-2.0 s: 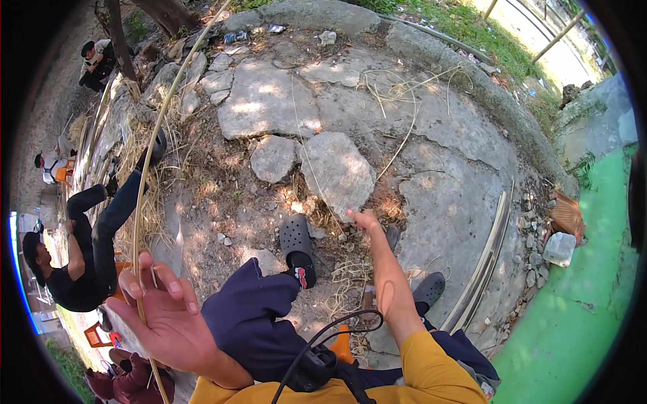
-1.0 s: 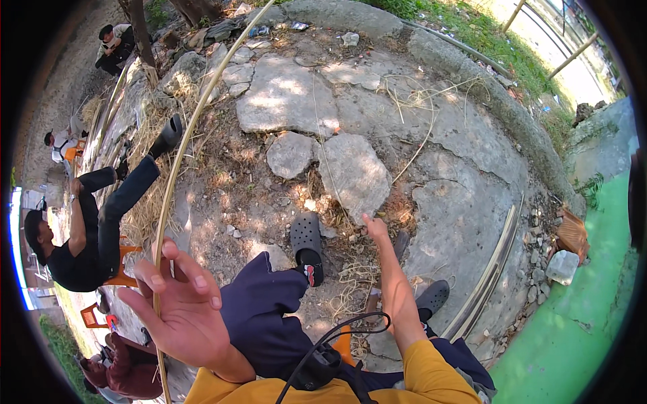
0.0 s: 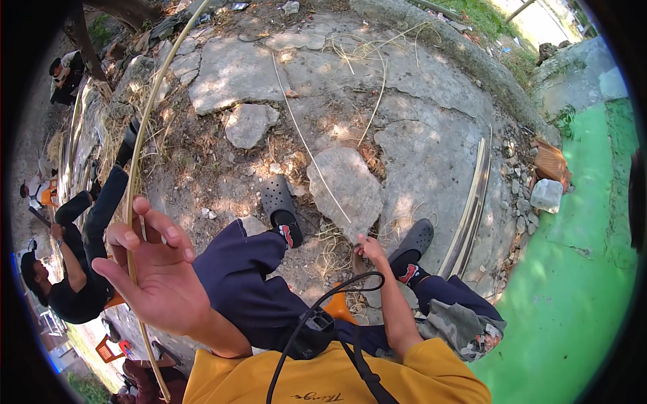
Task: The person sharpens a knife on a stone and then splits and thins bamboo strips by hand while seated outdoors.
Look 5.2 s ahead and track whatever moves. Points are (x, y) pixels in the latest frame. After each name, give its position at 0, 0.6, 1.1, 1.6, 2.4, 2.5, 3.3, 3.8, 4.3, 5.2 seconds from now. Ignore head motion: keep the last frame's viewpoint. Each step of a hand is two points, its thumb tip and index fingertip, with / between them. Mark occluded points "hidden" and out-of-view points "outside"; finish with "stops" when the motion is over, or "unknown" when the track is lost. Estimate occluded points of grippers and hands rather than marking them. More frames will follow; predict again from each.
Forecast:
long bamboo strip: (139, 146) (136, 185) (186, 238) (256, 219) (243, 215) (240, 205) (223, 218) (230, 210) (248, 249) (247, 239)
long knife with wooden handle: (358, 263) (358, 263) (358, 263) (358, 263) (358, 263) (369, 263) (413, 337) (384, 264) (372, 238) (361, 241)
thin pale bamboo sliver: (306, 146) (286, 143) (289, 136) stops
left hand: (93, 263)/(133, 241) (95, 270)/(134, 245) (150, 221)/(205, 207) (244, 202)/(264, 219) (263, 191)/(277, 206) (265, 183)/(280, 199) (238, 208)/(256, 220) (254, 203)/(258, 209) (235, 220)/(250, 210) (150, 240)/(253, 135)
right hand: (358, 231)/(356, 243) (317, 225)/(321, 218) (378, 233)/(382, 231) (352, 256)/(374, 242) (359, 257)/(390, 238) (364, 260)/(397, 240) (433, 290)/(450, 286) (387, 252)/(375, 257) (361, 249)/(357, 254) (348, 245)/(346, 250)

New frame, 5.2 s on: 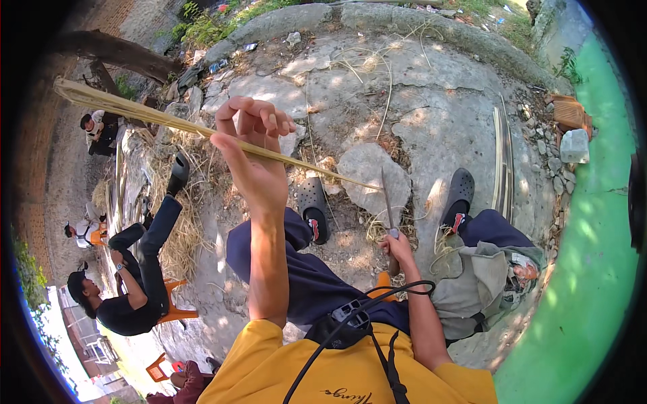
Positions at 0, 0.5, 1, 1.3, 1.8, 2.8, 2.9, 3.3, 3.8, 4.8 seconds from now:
long bamboo strip: (253, 149) (266, 58) (406, 84) (406, 61) outside hidden hidden hidden (578, 347) (523, 338)
long knife with wooden handle: (390, 217) (394, 213) (394, 218) (416, 196) (437, 177) (419, 190) (416, 193) (416, 200) (416, 190) (386, 200)
left hand: (199, 141)/(252, 97) outside outside unknown
right hand: (385, 230)/(385, 236) (393, 226)/(392, 237) (389, 229)/(389, 237) (410, 216)/(406, 226) (437, 222)/(430, 231) (415, 208)/(416, 218) (413, 211)/(415, 220) (410, 215)/(411, 225) (410, 213)/(412, 224) (384, 220)/(391, 215)

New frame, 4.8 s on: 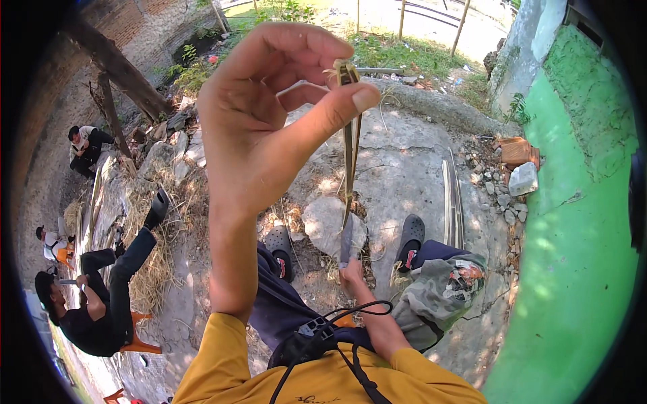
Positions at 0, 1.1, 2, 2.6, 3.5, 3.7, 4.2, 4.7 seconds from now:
long bamboo strip: (351, 141) (366, 151) (372, 144) (368, 154) (313, 133) (305, 140) (266, 159) (267, 188)
thin bent bamboo offcut: hidden (391, 78) (406, 115) (424, 121) (403, 181) (402, 179) (293, 141) (297, 137)
left hand: (358, 96)/(335, 49) (375, 111)/(365, 90) (390, 106)/(370, 103) (403, 76)/(404, 103) (221, 37)/(255, 81) (217, 48)/(244, 89) (187, 111)/(219, 139) (205, 191)/(243, 202)
right hand: (344, 262)/(350, 258) (369, 140)/(372, 134) (394, 132)/(390, 136) (408, 129)/(400, 126) (448, 166)/(454, 171) (446, 168)/(453, 171) (405, 159)/(397, 158) (338, 276)/(361, 269)

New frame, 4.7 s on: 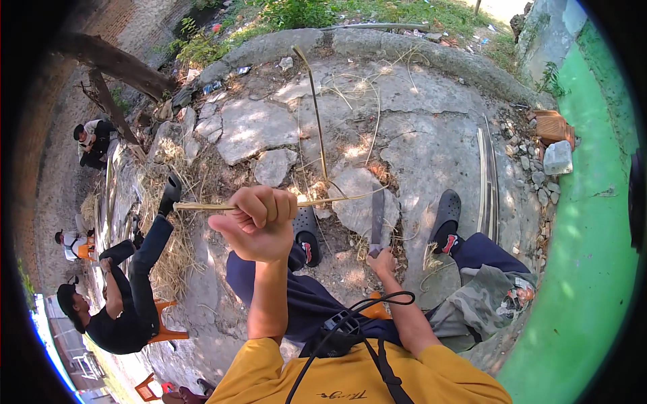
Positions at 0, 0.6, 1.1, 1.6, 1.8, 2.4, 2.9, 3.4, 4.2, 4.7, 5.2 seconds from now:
long bamboo strip: (283, 205) (336, 208) (332, 173) (342, 171) (340, 172) (340, 178) (312, 175) (311, 176) (265, 100) (294, 129) (325, 138)
long knife with wooden handle: (377, 227) (403, 222) (408, 252) (409, 234) (398, 230) (364, 191) (340, 183) (334, 179) (358, 159) (367, 195) (368, 197)
thin bent bamboo offcut: (319, 126) (415, 238) (431, 162) (414, 125) (421, 135) (413, 134) (347, 125) (345, 110) (296, 91) hidden hidden
left hand: (198, 226)/(253, 223) (281, 183)/(302, 168) (302, 150)/(314, 145) (328, 149)/(336, 148) (325, 149)/(332, 151) (313, 169)/(323, 164) (271, 171)/(279, 173) (256, 168)/(266, 173) (155, 22)/(167, 11) (276, 18)/(285, 16) (286, 75)/(324, 110)
right hand: (366, 256)/(390, 247) (403, 224)/(419, 220) (418, 277)/(426, 278) (418, 285)/(426, 280) (408, 277)/(415, 270) (376, 234)/(384, 231) (358, 223)/(366, 218) (348, 217)/(355, 207) (365, 191)/(376, 194) (369, 225)/(376, 231) (368, 235)/(370, 235)

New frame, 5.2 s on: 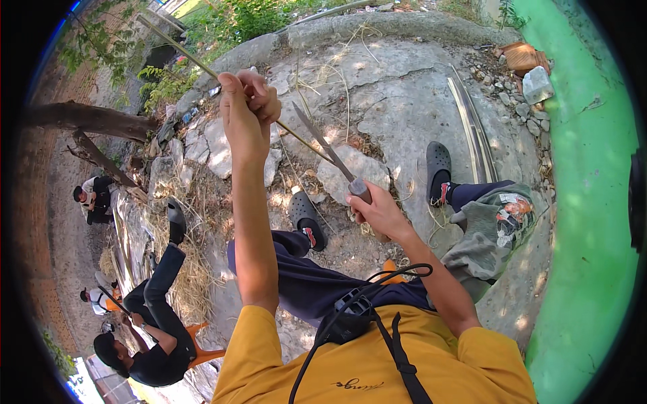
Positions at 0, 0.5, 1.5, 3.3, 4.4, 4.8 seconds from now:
long bamboo strip: (265, 112) (259, 103) (262, 113) (274, 173) (268, 173) (268, 173)
long knife with wooden handle: (337, 160) (336, 148) (357, 172) (369, 192) (346, 193) (360, 193)
left hand: (218, 75)/(259, 91) (220, 79)/(260, 106) (205, 93)/(244, 113) (282, 151)/(312, 170) (276, 153)/(306, 169) (280, 154)/(313, 167)
right hand: (350, 197)/(354, 197) (353, 196)/(353, 193) (370, 205)/(373, 203) (370, 224)/(377, 221) (358, 227)/(363, 218) (361, 225)/(367, 217)

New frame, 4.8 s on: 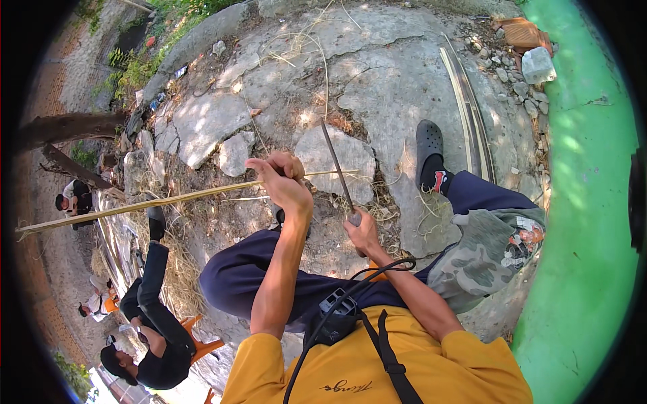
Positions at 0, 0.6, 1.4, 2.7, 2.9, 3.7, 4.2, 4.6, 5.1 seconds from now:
long bamboo strip: (231, 188) (218, 163) (265, 252) (329, 225) (317, 221) (335, 230) (338, 225) (336, 230) (328, 245)
long knife with wooden handle: (343, 182) (357, 186) (374, 181) (400, 158) (400, 159) (345, 195) (348, 190) (348, 197) (356, 189)
left hand: (242, 162)/(285, 172) (255, 143)/(287, 157) (299, 215)/(317, 212) (328, 232)/(330, 235) (322, 211)/(329, 216) (336, 215)/(336, 224) (341, 236)/(344, 240) (336, 239)/(340, 241) (323, 280)/(326, 276)
right hand: (346, 218)/(351, 208) (354, 213)/(358, 211) (355, 197)/(360, 204) (377, 167)/(381, 170) (389, 170)/(384, 180) (363, 223)/(372, 219) (364, 220)/(372, 216) (366, 227)/(374, 220) (371, 221)/(379, 215)

